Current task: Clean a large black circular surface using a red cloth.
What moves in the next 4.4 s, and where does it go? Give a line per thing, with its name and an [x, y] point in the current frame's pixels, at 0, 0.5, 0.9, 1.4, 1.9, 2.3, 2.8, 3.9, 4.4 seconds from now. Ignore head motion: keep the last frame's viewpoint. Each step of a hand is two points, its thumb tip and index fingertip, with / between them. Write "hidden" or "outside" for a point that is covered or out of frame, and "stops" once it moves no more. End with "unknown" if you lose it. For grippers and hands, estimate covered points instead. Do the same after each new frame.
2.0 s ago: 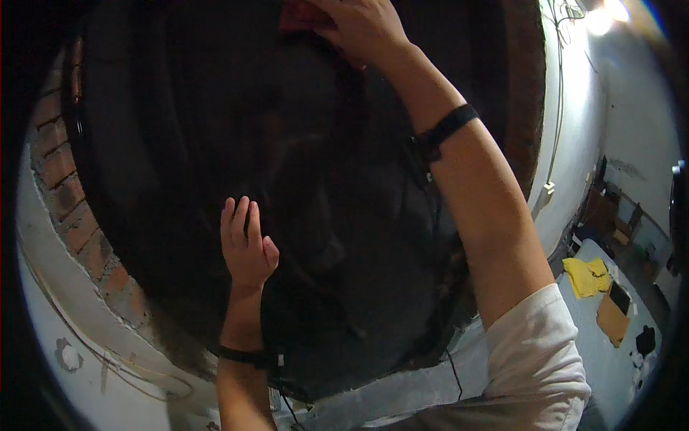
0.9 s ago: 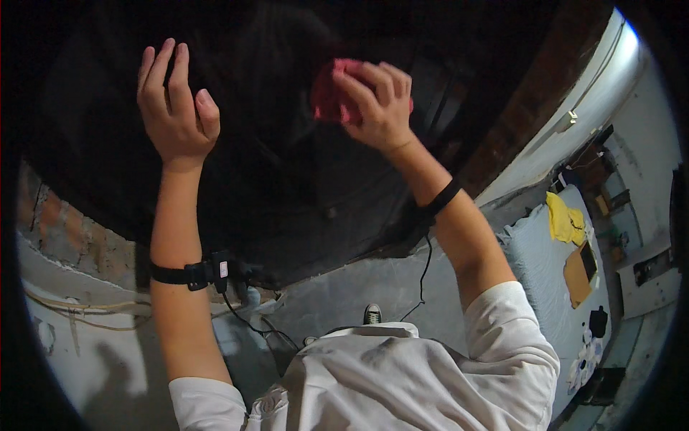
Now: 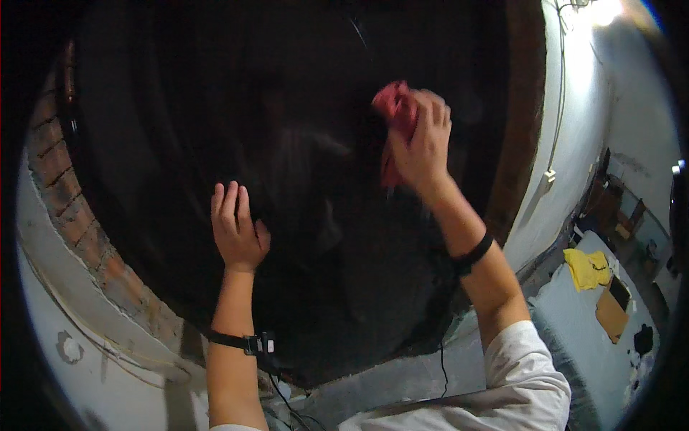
red cloth: [397, 124] [355, 24] [293, 20] [263, 146] [291, 235] [318, 276] [363, 281] [381, 38] [312, 5]
left hand: [254, 214]/[243, 185] [260, 211]/[248, 182] [265, 211]/[253, 179] [261, 212]/[246, 181] [253, 220]/[247, 182] [256, 211]/[251, 182] [251, 211]/[246, 184] [260, 215]/[253, 188] [266, 216]/[259, 188]
right hand: [393, 125]/[405, 88] [346, 16]/outside [275, 15]/outside [264, 159]/[243, 129] [291, 243]/[274, 220] [323, 283]/[309, 265] [368, 290]/[359, 273] [375, 35]/[372, 6] [295, 1]/outside

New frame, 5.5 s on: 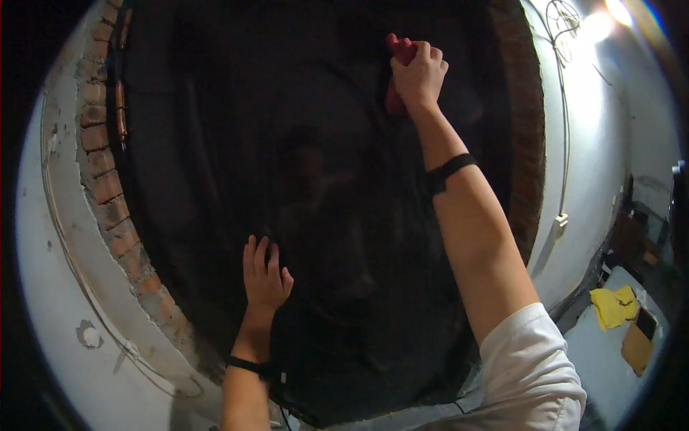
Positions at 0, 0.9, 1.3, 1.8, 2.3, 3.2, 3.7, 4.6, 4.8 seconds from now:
red cloth: [399, 67] [291, 46] [190, 113] [269, 33] [342, 14] [400, 54] [322, 35] [202, 119] [217, 78]
left hand: [281, 263]/[275, 243] [217, 222]/[200, 192] [221, 223]/[204, 192] [217, 225]/[200, 194] [215, 192]/[203, 158] [204, 182]/[198, 152] [219, 181]/[208, 148] [207, 213]/[190, 184] [213, 213]/[195, 181]
right hand: [393, 57]/[414, 41] [283, 35]/[284, 7] [191, 115]/[174, 92] [262, 33]/[259, 13] [339, 10]/outside [394, 44]/[404, 22] [300, 11]/outside [205, 120]/[184, 106] [214, 74]/[197, 54]

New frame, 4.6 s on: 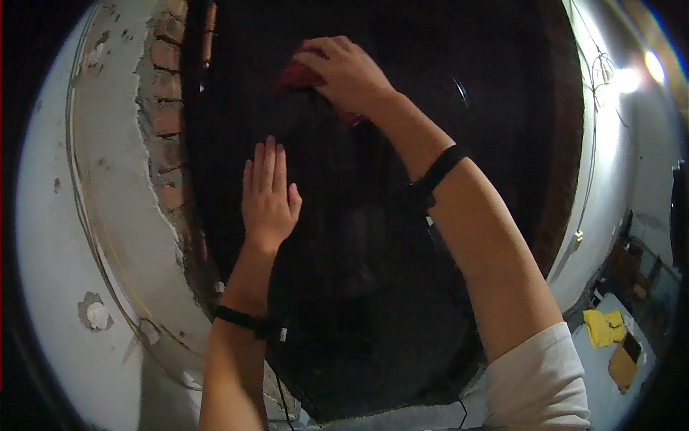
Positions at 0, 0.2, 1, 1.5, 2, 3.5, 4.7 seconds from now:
red cloth: [310, 78] [333, 42] [325, 129] [336, 230] [345, 305] [348, 343] [364, 351]
left hand: [289, 179]/[280, 142] [295, 181]/[286, 140] [295, 177]/[288, 139] [292, 171]/[289, 136] [289, 170]/[288, 134] [315, 261]/[316, 230] [311, 261]/[314, 233]
right hand: [313, 80]/[294, 57] [330, 38]/[319, 10] [326, 136]/[324, 100] [335, 244]/[325, 217] [348, 311]/[335, 298] [352, 348]/[343, 337] [367, 355]/[361, 347]

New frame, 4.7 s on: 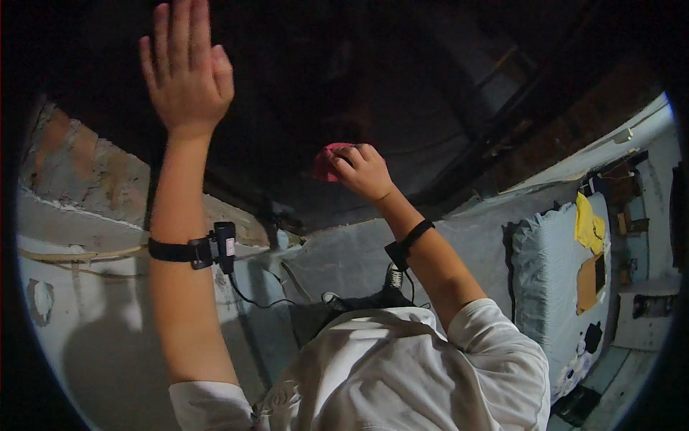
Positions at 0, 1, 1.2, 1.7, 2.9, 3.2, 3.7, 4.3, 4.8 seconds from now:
red cloth: [335, 162] [350, 170] [296, 173] [323, 163] [546, 69] hidden hidden hidden [532, 44]
left hand: [218, 39]/outside [191, 50]/[173, 3] [204, 46]/outside [210, 43]/outside [404, 39]/[445, 14] outside unknown
right hand: [340, 166]/[331, 155] [357, 180]/[344, 165] [310, 179]/[292, 166] [332, 170]/[323, 159] [541, 70]/[557, 51] unknown

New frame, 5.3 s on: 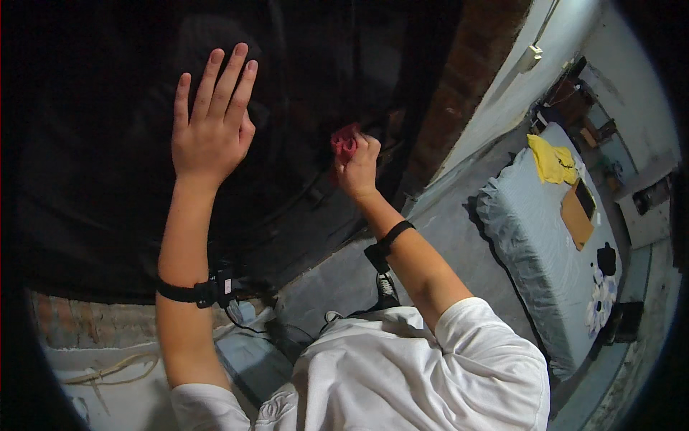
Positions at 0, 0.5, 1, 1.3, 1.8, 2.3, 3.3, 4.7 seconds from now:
red cloth: [346, 144] [393, 0] hidden hidden hidden hidden hidden [124, 104]
left hand: [235, 106]/[253, 60] [258, 127]/[264, 72] unknown
right hand: [338, 148]/[354, 125] [389, 3]/outside unknown

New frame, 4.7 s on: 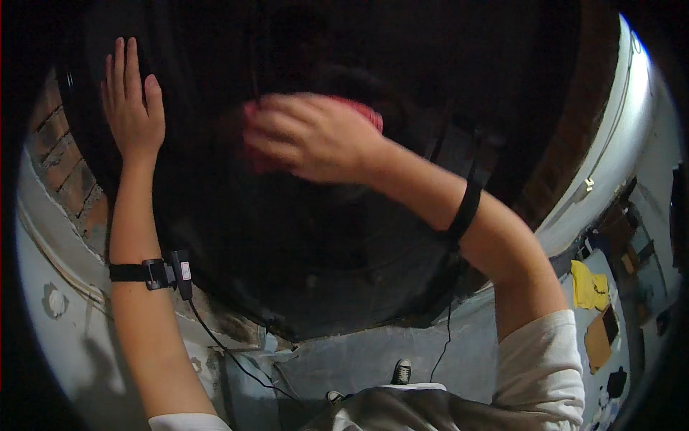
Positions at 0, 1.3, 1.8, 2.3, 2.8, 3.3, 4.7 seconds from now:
red cloth: [296, 127] [341, 97] [359, 235] [413, 39] outside outside outside
left hand: [150, 69]/[138, 33] [138, 73]/[128, 39] [139, 73]/[127, 39] [135, 84]/[124, 47] [279, 9]/outside [384, 33]/outside [385, 34]/outside
right hand: [289, 158]/[246, 134] [346, 124]/[310, 93] [355, 248]/[335, 249] [414, 64]/[410, 23] unknown

